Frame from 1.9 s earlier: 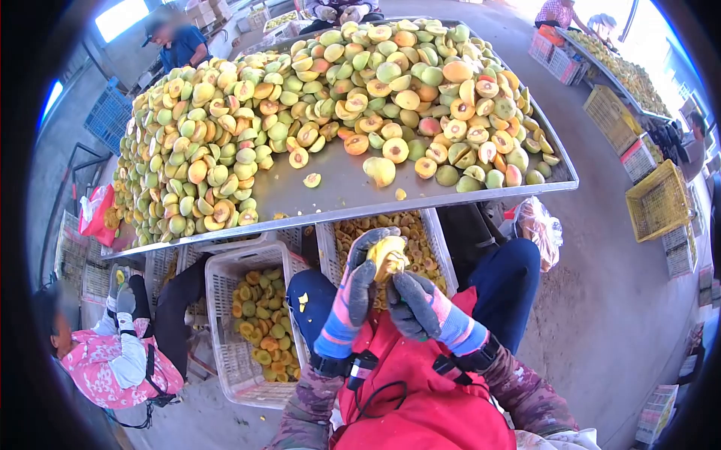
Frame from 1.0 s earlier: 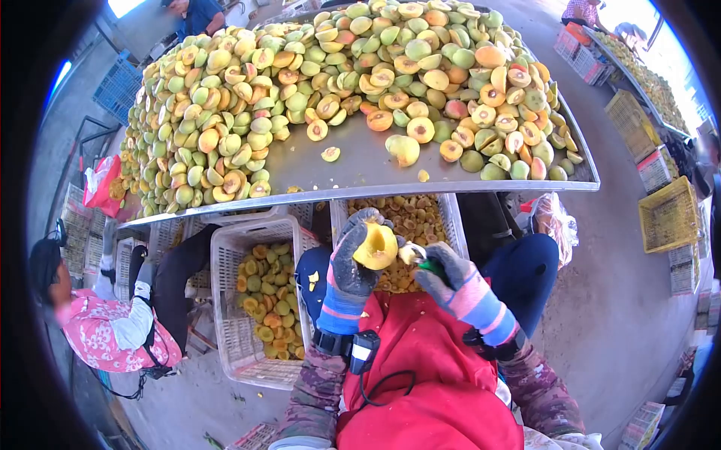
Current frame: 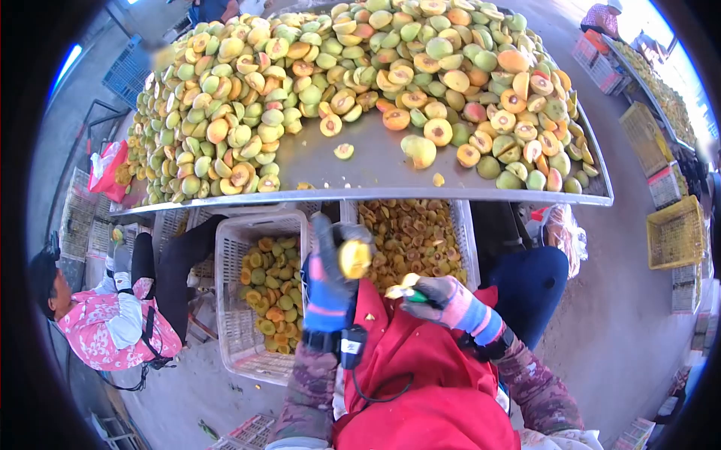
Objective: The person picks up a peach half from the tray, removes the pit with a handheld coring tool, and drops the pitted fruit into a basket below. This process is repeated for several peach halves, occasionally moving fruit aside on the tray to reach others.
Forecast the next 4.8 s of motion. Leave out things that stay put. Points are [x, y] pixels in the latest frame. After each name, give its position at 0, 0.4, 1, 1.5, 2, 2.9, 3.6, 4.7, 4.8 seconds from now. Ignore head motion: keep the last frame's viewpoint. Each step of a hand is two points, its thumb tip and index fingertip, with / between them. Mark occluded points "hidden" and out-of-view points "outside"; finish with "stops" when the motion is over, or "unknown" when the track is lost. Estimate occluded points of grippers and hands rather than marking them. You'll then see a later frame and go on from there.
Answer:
green-handled coring tool: [410, 294] [433, 279] [452, 256] [431, 285] [427, 308] [399, 295] [402, 302] [426, 297] [436, 292]
large yellow peach half: [419, 151] [419, 151] [400, 203] [395, 240] [409, 268] [389, 282] [396, 284] [399, 247] [393, 233]
left hand: [318, 227]/[355, 236] [383, 179]/[373, 151] [372, 183]/[388, 179] [386, 254]/[380, 217] [410, 296]/[401, 278] [395, 283]/[387, 258] [413, 286]/[412, 267] [372, 207]/[406, 222] [358, 203]/[396, 208]
right hand: [406, 313]/[410, 298] [428, 278]/[429, 273] [452, 272]/[446, 266] [442, 283]/[423, 301] [439, 295]/[423, 328] [398, 307]/[402, 288] [397, 321]/[394, 312] [425, 310]/[419, 300] [440, 290]/[440, 288]

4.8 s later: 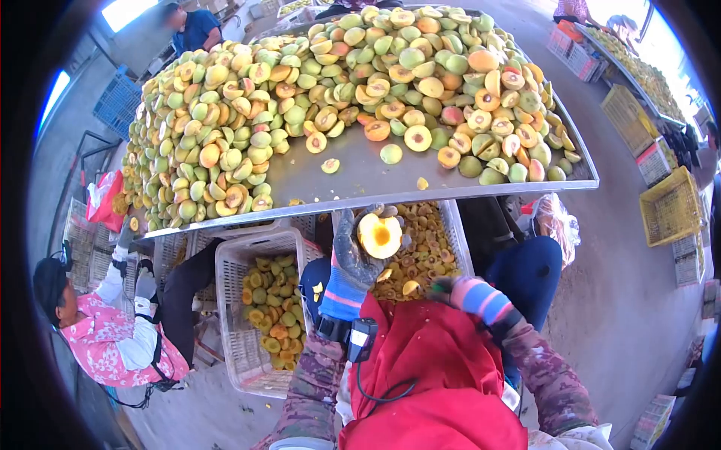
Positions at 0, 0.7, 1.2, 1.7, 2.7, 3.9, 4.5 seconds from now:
green-handled coring tool: [429, 290] [379, 291] [428, 273] [441, 274] [415, 247] [415, 297] [416, 270]
large yellow peach half: [380, 235] [371, 259] hidden hidden hidden hidden hidden
small pale green peach piece: [330, 165] [330, 165] [330, 165] [358, 158] hidden hidden hidden
small green peach half: [391, 154] [391, 154] [391, 154] [391, 154] [394, 232] hidden [371, 267]
left hand: [343, 210]/[379, 211] [325, 240]/[372, 233] [269, 280]/[256, 268] [366, 168]/[360, 153] [350, 209]/[394, 211] [412, 257]/[419, 283] [373, 263]/[369, 242]
right hand: [433, 288]/[433, 286] [385, 304]/[389, 287] [424, 284]/[433, 280] [438, 283]/[444, 280] [413, 259]/[420, 245] [425, 324]/[406, 318] [415, 283]/[423, 275]

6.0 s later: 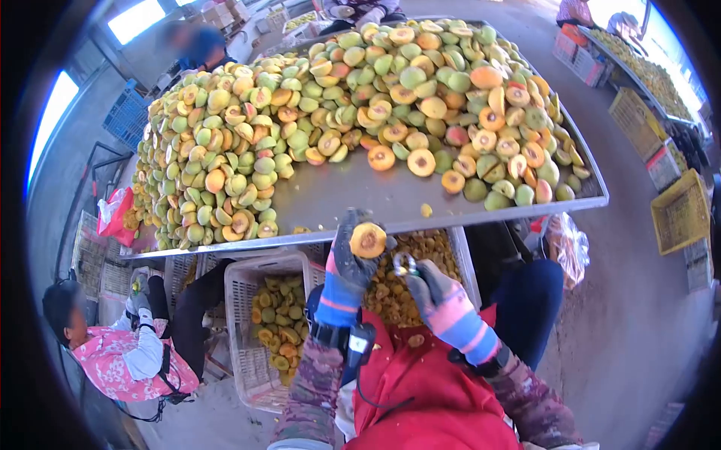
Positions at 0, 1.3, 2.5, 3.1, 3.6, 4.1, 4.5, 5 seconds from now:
green-handled coring tool: [409, 269] [410, 322] [409, 308] [444, 304] [415, 293] [416, 313] [420, 322] [409, 334]
small yellow-orange peach half: [367, 241] [402, 318] [309, 297] hidden hidden hidden hidden hidden
orange peach half: [381, 157] [381, 157] [381, 157] [384, 157] [378, 253] [393, 296] [401, 314] [397, 317]
left hand: [362, 226]/[359, 215] [385, 294]/[413, 314] [309, 293]/[306, 284] [385, 156]/[364, 145] [345, 237]/[370, 229] [384, 308]/[377, 278] [404, 339]/[392, 315] [402, 342]/[390, 316]
right hand: [417, 282]/[418, 273] [405, 337]/[404, 336] [406, 325]/[408, 311] [440, 312]/[447, 300] [424, 292]/[411, 308] [428, 311]/[406, 325] [423, 332]/[408, 349] [414, 334]/[407, 357]

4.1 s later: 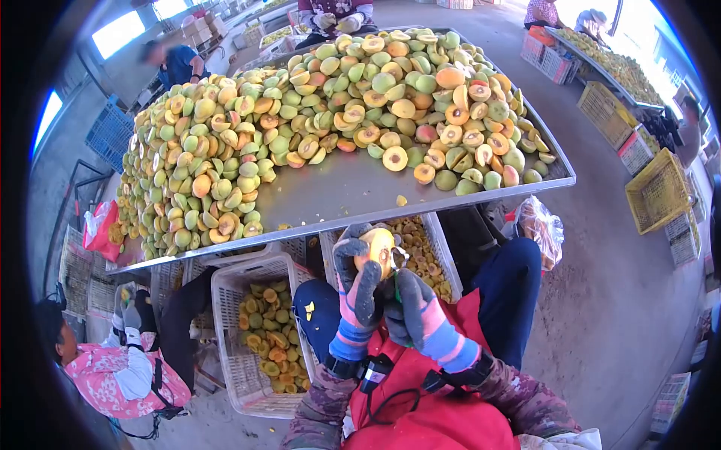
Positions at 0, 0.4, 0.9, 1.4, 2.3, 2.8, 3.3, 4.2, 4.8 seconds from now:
green-handled coring tool: [398, 277] [403, 281] [393, 297] [388, 292] [415, 292] [362, 296] [406, 290] [443, 244] [404, 273]
orange peach half: [375, 251] [383, 267] [381, 277] [381, 275] [339, 267] [344, 270] hidden hidden hidden
yellow peach half with red center: [394, 159] [394, 159] [394, 159] [394, 159] [394, 159] [394, 159] [394, 159] [378, 182] [384, 264]
left hand: [368, 268]/[360, 245] [388, 296]/[376, 276] [388, 305]/[374, 281] [363, 240]/[383, 254] [313, 256]/[329, 240] [334, 263]/[333, 242] [256, 310]/[246, 300] [380, 182]/[368, 174] [379, 257]/[381, 237]
right hand: [409, 272]/[390, 291] [406, 288]/[394, 308] [398, 296]/[394, 320] [385, 311]/[383, 303] [411, 302]/[417, 289] [368, 310]/[365, 288] [409, 295]/[412, 285] [444, 251]/[436, 255] [398, 289]/[401, 274]

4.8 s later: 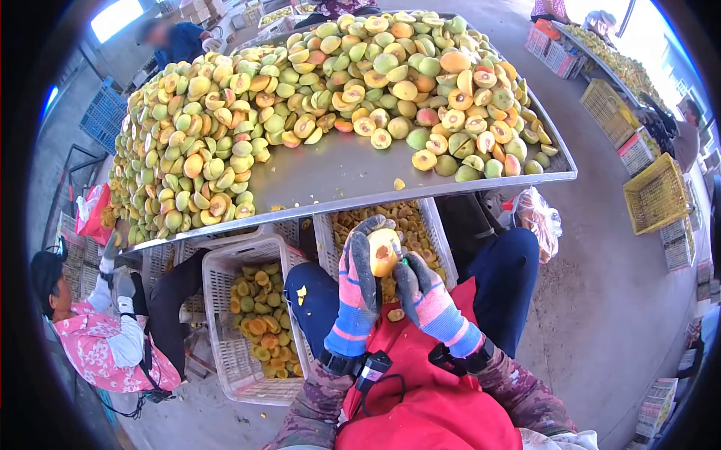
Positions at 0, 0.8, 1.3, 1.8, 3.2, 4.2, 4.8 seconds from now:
green-handled coring tool: [402, 261] [383, 278] [384, 296] [356, 267] [445, 230] [403, 268] [380, 284]
yellow peach half with red center: [382, 251] [376, 261] [366, 249] [333, 252] hidden hidden hidden
small yellow-green peach half: [381, 138] [381, 138] [381, 138] [381, 138] [381, 146] [385, 257] [370, 272]
left hand: [377, 243]/[379, 221] [345, 241]/[372, 251] [339, 226]/[355, 226] [301, 238]/[326, 228] [380, 148]/[374, 139] [365, 249]/[375, 238] [356, 272]/[363, 260]
right hand: [395, 277]/[398, 262] [378, 287]/[368, 290] [387, 312]/[374, 303] [360, 282]/[367, 266] [442, 237]/[434, 241] [403, 288]/[394, 281] [378, 308]/[372, 294]

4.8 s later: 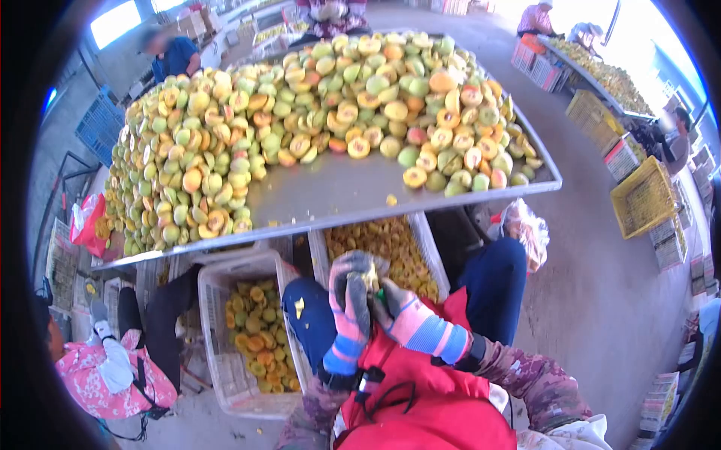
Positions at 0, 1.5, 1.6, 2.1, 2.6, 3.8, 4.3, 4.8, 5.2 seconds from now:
green-handled coring tool: [377, 292] [388, 307] [374, 313] [379, 307] [360, 290] [387, 300] [403, 287] [417, 274] [412, 274]
small yellow-green peach half: [370, 277] hidden hidden [356, 278] [338, 278] [270, 296] hidden hidden hidden
orange peach half with pit: [415, 177] [415, 177] [415, 177] [415, 177] [415, 177] [415, 177] [415, 177] [381, 172] [293, 203]
bunch of green and yellow peach halves: [474, 172] [474, 172] [474, 172] [474, 172] [474, 172] [474, 172] [475, 160] [418, 162] [339, 184]
left hand: [357, 278]/[362, 268] [383, 287]/[385, 283] [372, 280]/[376, 277] [327, 248]/[344, 262] [304, 263]/[334, 259] [256, 279]/[257, 271] [517, 182]/[517, 169] [470, 185]/[463, 172] [372, 204]/[373, 176]
right hand: [376, 315]/[370, 301] [369, 327]/[382, 335] [370, 328]/[372, 332] [376, 316]/[370, 309] [363, 301]/[363, 284] [388, 305]/[388, 296] [404, 295]/[410, 291] [415, 279]/[421, 278] [410, 281]/[415, 275]

